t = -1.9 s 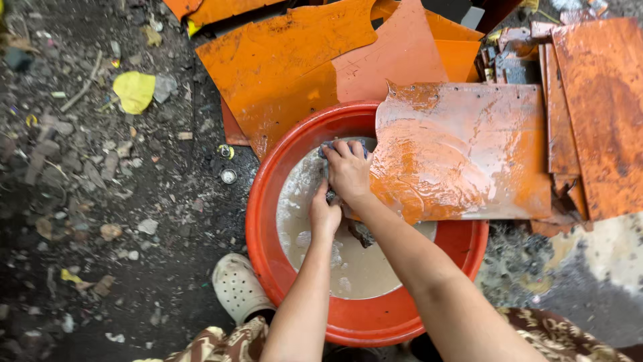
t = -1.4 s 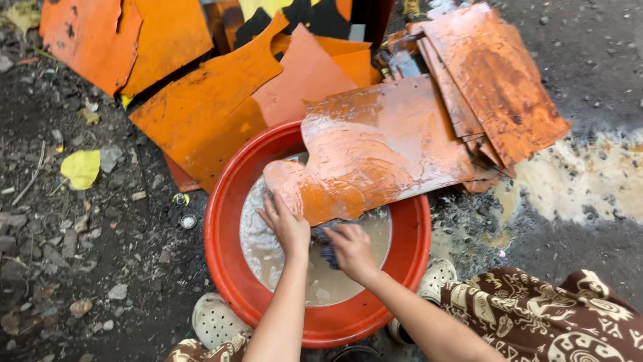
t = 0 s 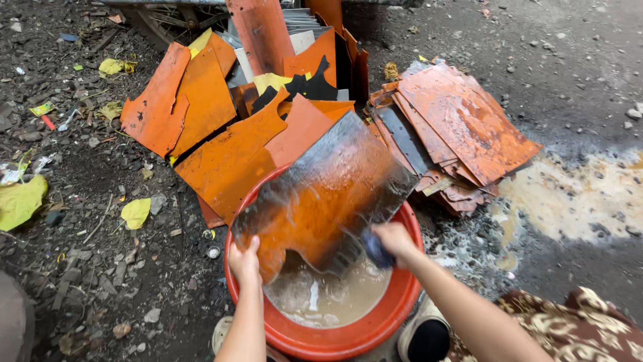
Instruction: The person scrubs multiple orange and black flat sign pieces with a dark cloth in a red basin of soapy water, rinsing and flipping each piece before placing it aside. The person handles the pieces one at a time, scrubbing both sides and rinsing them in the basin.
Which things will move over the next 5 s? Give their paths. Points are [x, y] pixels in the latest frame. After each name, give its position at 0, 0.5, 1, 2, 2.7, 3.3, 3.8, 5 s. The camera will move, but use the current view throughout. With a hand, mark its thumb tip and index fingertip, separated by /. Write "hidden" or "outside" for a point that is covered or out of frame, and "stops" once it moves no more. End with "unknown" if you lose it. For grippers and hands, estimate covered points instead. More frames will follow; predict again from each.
orange and black flat sign piece: [323, 199] [322, 194] [311, 188] [316, 189] [315, 192] [316, 189] [313, 180] [313, 179]
dark blue-grey cloth: [378, 248] [373, 273] [333, 239] [309, 185] [341, 192] [307, 176] [303, 167] [318, 134]
left hand: [257, 237]/[246, 230] [255, 234]/[235, 225] [317, 244]/[310, 224] [326, 235]/[282, 210] [330, 231]/[283, 210] [328, 237]/[286, 209] [327, 232]/[284, 201] [325, 230]/[285, 199]
right hand: [371, 227]/[371, 236] [355, 296]/[353, 278] [348, 235]/[337, 228] [311, 203]/[304, 190] [343, 202]/[336, 190] [314, 187]/[303, 174] [307, 179]/[297, 166] [316, 147]/[312, 136]

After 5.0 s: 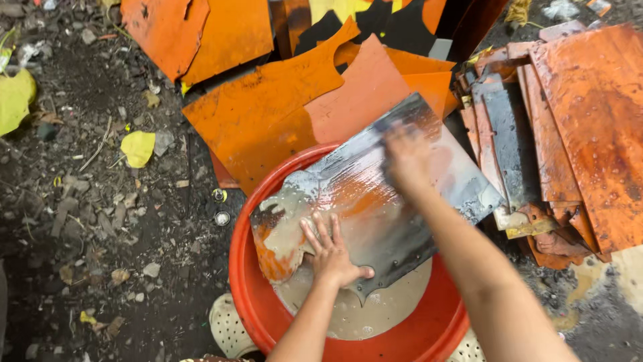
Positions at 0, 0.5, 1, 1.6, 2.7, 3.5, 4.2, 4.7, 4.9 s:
orange and black flat sign piece: [374, 201] [373, 204] [376, 205] [375, 208] [376, 214] [377, 200] [373, 205] stops
dark blue-grey cloth: [398, 136] [437, 196] [453, 206] [481, 184] [433, 284] [371, 337] [353, 264] [354, 287] [386, 307]
left hand: [374, 281]/[330, 219] [375, 284]/[330, 222] [375, 284]/[329, 224] [378, 290]/[335, 226] [360, 286]/[327, 229] [348, 281]/[337, 266] [349, 280]/[343, 267] [339, 275]/[343, 266] [341, 275]/[337, 263]
right hand: [389, 154]/[389, 135] [435, 220]/[429, 200] [445, 228]/[453, 201] [469, 180]/[486, 167] [428, 295]/[431, 277] [377, 352]/[365, 319] [361, 275]/[337, 257] [361, 310]/[343, 293] [398, 325]/[383, 303]

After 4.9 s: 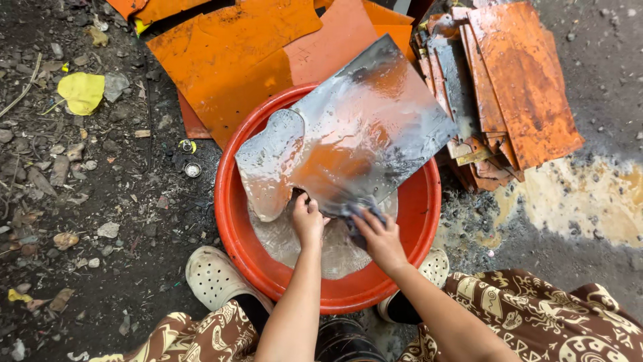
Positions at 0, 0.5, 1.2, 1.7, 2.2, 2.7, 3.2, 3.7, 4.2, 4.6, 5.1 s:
orange and black flat sign piece: [347, 136] [351, 133] [367, 132] [364, 135] [358, 138] [378, 122] [387, 127] [386, 125] [387, 132] stops
dark blue-grey cloth: [360, 219] [352, 175] [318, 107] [288, 118] [384, 133] [381, 118] [312, 140] [305, 118] [327, 224] [369, 222] [332, 215]
left hand: [315, 201]/[310, 193] [346, 202]/[299, 185] [358, 199]/[309, 180] [358, 198]/[303, 179] [281, 206]/[258, 199] [298, 181]/[290, 175] [305, 191]/[294, 182] [308, 186]/[296, 177] [297, 184]/[294, 183] [305, 203]/[288, 187] [304, 198]/[293, 180]
right hand: [370, 233]/[359, 214] [356, 176]/[352, 156] [317, 109]/[316, 86] [291, 132]/[286, 111] [385, 134]/[384, 120] [383, 117]/[384, 104] [316, 150]/[301, 132] [309, 130]/[300, 108] [332, 239]/[315, 226] [355, 250]/[350, 229] [356, 215]/[339, 198]

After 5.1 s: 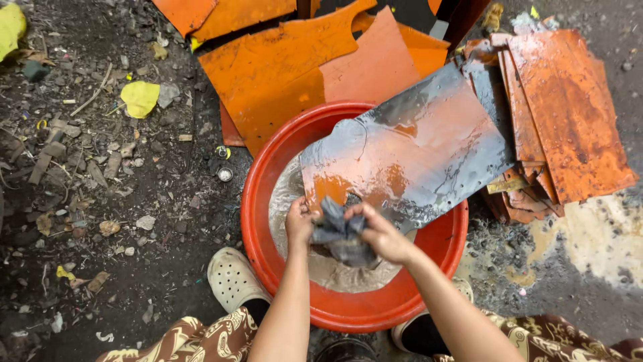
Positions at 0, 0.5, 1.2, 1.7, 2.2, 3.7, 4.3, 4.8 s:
orange and black flat sign piece: [407, 153] [406, 149] [408, 157] [396, 155] [419, 155] [420, 158] [411, 167] [397, 163]
dark blue-grey cloth: [342, 233] [314, 174] [301, 153] [325, 231] [361, 266] [381, 126] [424, 103] [453, 153]
left hand: [318, 214]/[309, 195] [315, 211]/[309, 192] [315, 210]/[311, 194] [304, 203]/[301, 193] [306, 214]/[298, 202] [379, 217]/[340, 171] [379, 219]/[339, 174] [372, 217]/[336, 170]
right hand: [365, 235]/[350, 217] [315, 181]/[317, 155] [301, 170]/[293, 148] [337, 259]/[321, 242] [355, 284]/[350, 267] [371, 150]/[373, 130] [417, 116]/[417, 107] [444, 172]/[446, 156]

